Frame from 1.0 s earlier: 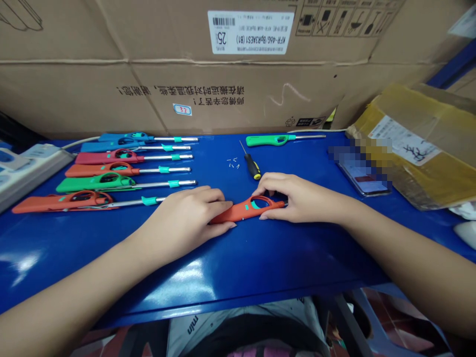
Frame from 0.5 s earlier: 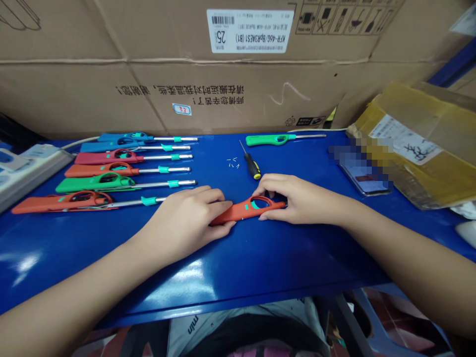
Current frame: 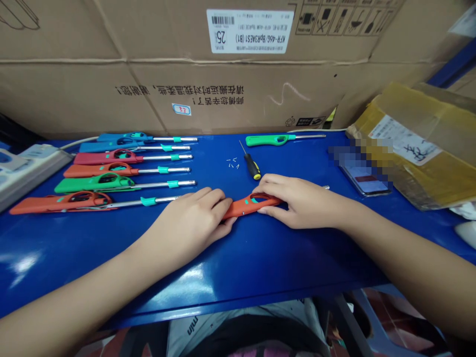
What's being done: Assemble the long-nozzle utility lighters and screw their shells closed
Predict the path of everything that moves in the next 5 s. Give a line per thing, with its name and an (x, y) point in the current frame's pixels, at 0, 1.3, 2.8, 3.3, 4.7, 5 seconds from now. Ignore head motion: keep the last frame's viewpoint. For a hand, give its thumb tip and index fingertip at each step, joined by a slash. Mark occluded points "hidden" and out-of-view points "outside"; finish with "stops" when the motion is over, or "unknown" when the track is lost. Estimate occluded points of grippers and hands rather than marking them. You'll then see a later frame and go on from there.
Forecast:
orange utility lighter: (254, 204) (258, 197) (258, 198) (257, 192) (239, 197) (237, 196)
left hand: (233, 218)/(229, 207) (228, 210)/(228, 211) (232, 208)/(243, 196) (230, 203)/(237, 191) (228, 207)/(214, 214) (229, 204)/(210, 213)
right hand: (263, 209)/(252, 200) (270, 201)/(270, 198) (253, 204)/(244, 195) (262, 201)/(253, 178) (276, 199)/(273, 187) (285, 183)/(280, 185)

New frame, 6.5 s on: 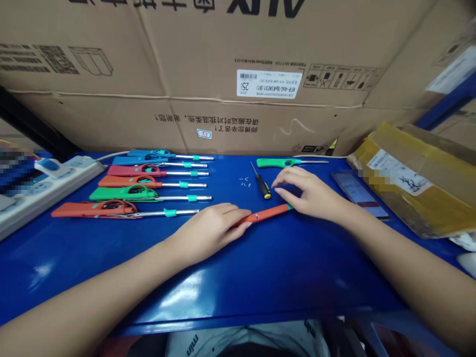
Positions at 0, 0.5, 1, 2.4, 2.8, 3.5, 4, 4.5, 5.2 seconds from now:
orange utility lighter: (266, 213) (267, 224) (282, 227) stops
black and yellow screwdriver: (262, 183) (251, 181) (273, 170) (272, 199) (281, 192) (298, 188) (300, 189) (299, 188) (295, 188)
small silver screw: hidden hidden hidden (240, 203) (245, 208) stops
left hand: (248, 224)/(253, 217) (246, 222)/(255, 216) (235, 185)/(238, 181) (246, 204)/(240, 206) (249, 208)/(246, 213) (250, 210)/(249, 218) stops
right hand: (278, 191)/(274, 191) (251, 187)/(262, 189) (278, 177)/(281, 183) (277, 202)/(280, 201) (298, 175)/(287, 182) (316, 175)/(307, 176) (317, 176)/(309, 176) (317, 176)/(307, 177) (313, 178)/(304, 178)

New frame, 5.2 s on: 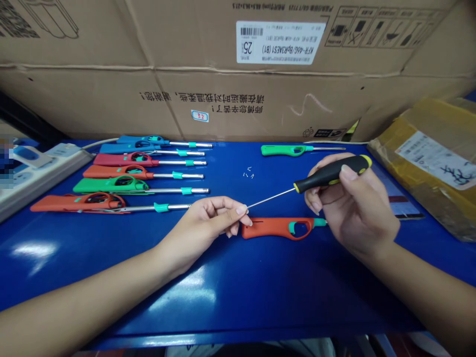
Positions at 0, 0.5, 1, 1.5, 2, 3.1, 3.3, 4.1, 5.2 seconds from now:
orange utility lighter: (292, 229) (292, 229) (298, 233) stops
black and yellow screwdriver: (312, 181) (335, 170) (325, 190) (312, 215) (312, 216) (308, 216) (307, 215) (307, 220) (286, 214)
small silver screw: (248, 209) (256, 197) (256, 217) (256, 245) (256, 247) (258, 246) (258, 245) (259, 245) hidden
left hand: (252, 209)/(249, 220) (258, 231)/(250, 201) (269, 260)/(270, 233) (269, 258)/(271, 233) (271, 258)/(271, 233) (272, 260)/(271, 234) (272, 260)/(271, 233) (270, 256)/(271, 233) (272, 258)/(272, 238)
right hand: (341, 168)/(325, 168) (370, 148)/(347, 156) unknown

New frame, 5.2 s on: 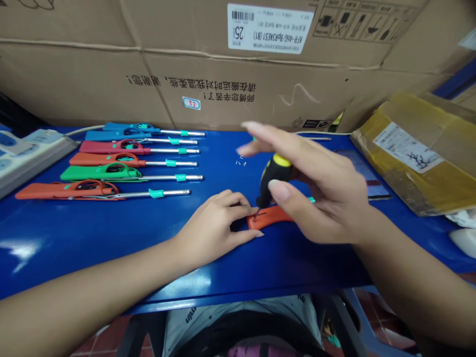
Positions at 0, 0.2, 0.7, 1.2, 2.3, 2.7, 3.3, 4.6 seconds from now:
orange utility lighter: (284, 213) (272, 218) (281, 214) (291, 210) (292, 209) stops
black and yellow screwdriver: (271, 180) (283, 185) (274, 184) (274, 195) (269, 195) (278, 191) (270, 189) (282, 194)
right hand: (266, 192)/(246, 151) (270, 198)/(247, 153) (265, 196)/(237, 159) (265, 208)/(240, 181) (266, 207)/(243, 178) (266, 199)/(253, 173) (275, 200)/(248, 178) (257, 207)/(252, 182)

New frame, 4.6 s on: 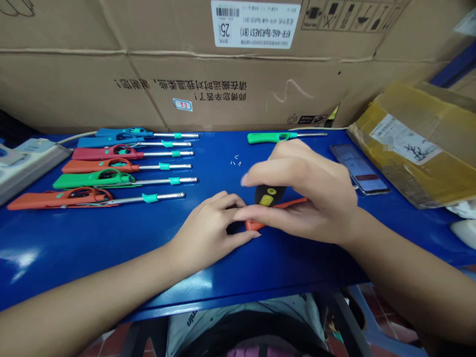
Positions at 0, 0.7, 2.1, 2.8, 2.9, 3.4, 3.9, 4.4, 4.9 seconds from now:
orange utility lighter: (287, 205) (288, 207) (288, 207) (288, 208) (288, 206) (288, 210) (289, 210) (279, 209) (277, 211)
black and yellow screwdriver: (268, 195) (258, 196) (251, 194) (250, 201) (250, 201) (252, 206) (254, 202) (262, 134) (242, 153)
left hand: (256, 229)/(253, 219) (256, 229)/(254, 218) (256, 229)/(254, 218) (257, 230)/(259, 211) (257, 230)/(258, 212) (256, 228)/(257, 210) (256, 226)/(248, 222) (248, 229)/(243, 220) (246, 226)/(251, 210)
right hand: (243, 210)/(236, 184) (253, 208)/(229, 182) (257, 208)/(218, 189) (261, 211)/(221, 189) (261, 210)/(222, 200) (249, 228)/(226, 212) (253, 223)/(236, 200) (267, 146)/(289, 137) (247, 159)/(243, 157)

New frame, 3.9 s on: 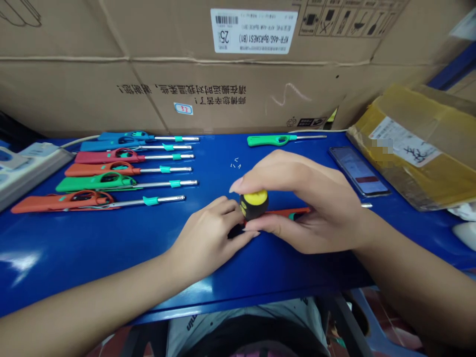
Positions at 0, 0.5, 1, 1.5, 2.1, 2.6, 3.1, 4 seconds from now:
orange utility lighter: (289, 213) (279, 212) (276, 215) (267, 212) (269, 141) (269, 132) (268, 132) (279, 131)
black and yellow screwdriver: (254, 205) (261, 137) (241, 155) (233, 155) (237, 156) stops
orange utility lighter with loose wires: (88, 201) (88, 201) (88, 201) (88, 201) (88, 201) (79, 205) (127, 207) (210, 211)
left hand: (256, 229)/(248, 225) (248, 232)/(243, 222) (246, 229)/(251, 213) (235, 221)/(242, 209) (204, 192)/(208, 170) (133, 207)/(160, 197) unknown
right hand: (251, 226)/(234, 204) (266, 150)/(287, 141) (247, 162)/(243, 160) (237, 173)/(234, 163) (258, 155)/(248, 145) (261, 140)/(254, 130) (264, 136)/(255, 122) (251, 217)/(255, 205)

